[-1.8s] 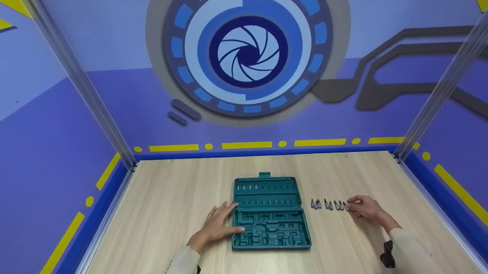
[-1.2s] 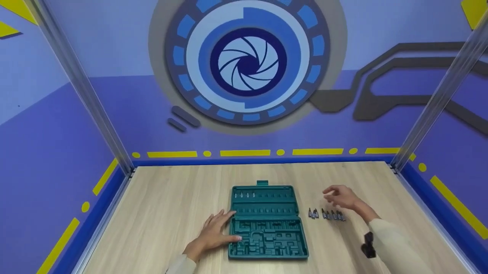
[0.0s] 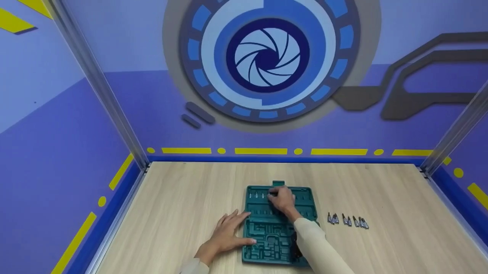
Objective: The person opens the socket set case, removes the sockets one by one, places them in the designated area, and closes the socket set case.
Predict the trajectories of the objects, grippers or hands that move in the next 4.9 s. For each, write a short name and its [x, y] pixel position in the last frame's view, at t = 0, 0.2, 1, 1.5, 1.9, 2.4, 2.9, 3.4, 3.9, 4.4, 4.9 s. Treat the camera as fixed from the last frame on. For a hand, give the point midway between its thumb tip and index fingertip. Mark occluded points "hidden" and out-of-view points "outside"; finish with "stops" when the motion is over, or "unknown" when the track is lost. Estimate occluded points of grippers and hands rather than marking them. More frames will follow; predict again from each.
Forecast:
small silver bit socket: [269, 196] [269, 196] [268, 193] [281, 205] [301, 212] [330, 209] [357, 209] [371, 222] stops
right hand: [271, 195] [271, 195] [271, 193] [283, 204] [303, 213] [330, 212] [359, 212] [375, 225] [371, 224] [374, 220] [344, 204]

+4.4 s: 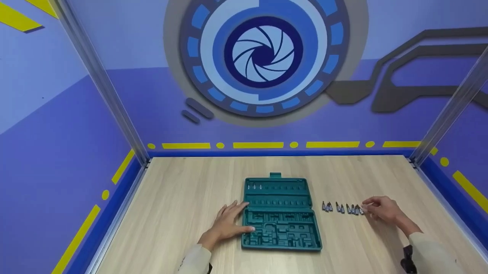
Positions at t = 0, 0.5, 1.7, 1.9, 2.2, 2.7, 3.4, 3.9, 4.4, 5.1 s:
small silver bit socket: [260, 186] [260, 186] [260, 186] [260, 186] [261, 186] [260, 185] [263, 183] [292, 178] [337, 181] [380, 203]
right hand: [366, 207] [338, 192] [266, 188] [264, 189] [262, 187] [262, 186] [265, 183] [296, 177] [338, 183] [378, 204]

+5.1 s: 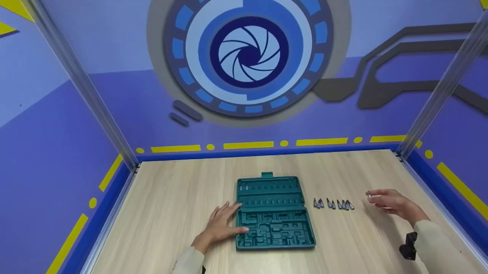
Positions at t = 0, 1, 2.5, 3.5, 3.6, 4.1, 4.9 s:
small silver bit socket: [369, 197] [354, 204] stops
right hand: [367, 198] [357, 208] [359, 199] [310, 196] [299, 195] [253, 186] [248, 189]

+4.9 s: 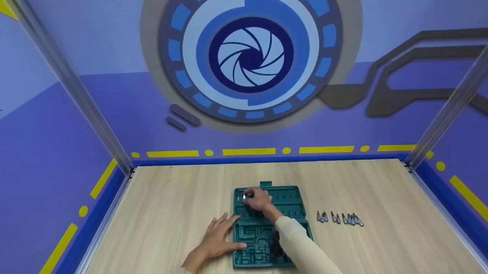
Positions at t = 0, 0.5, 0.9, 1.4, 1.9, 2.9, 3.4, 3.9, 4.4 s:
small silver bit socket: [245, 197] [243, 198] [240, 194] [273, 204] [337, 208] [374, 222] [363, 220] stops
right hand: [247, 199] [244, 199] [241, 197] [274, 205] [339, 212] [378, 226] [367, 222] [372, 224] [368, 226]

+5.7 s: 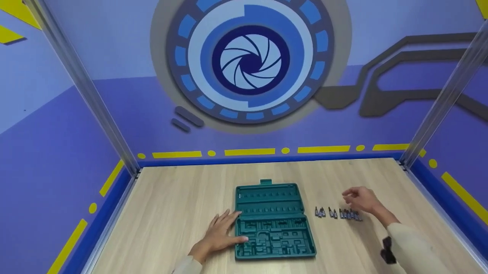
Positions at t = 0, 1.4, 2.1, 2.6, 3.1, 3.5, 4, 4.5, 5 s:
small silver bit socket: [240, 196] [240, 195] [238, 193] [269, 171] [327, 171] [368, 184] [368, 212] [362, 215] [362, 216]
right hand: [347, 199] [242, 197] [242, 193] [271, 175] [329, 171] [367, 185] [370, 214] [365, 217] [365, 218]

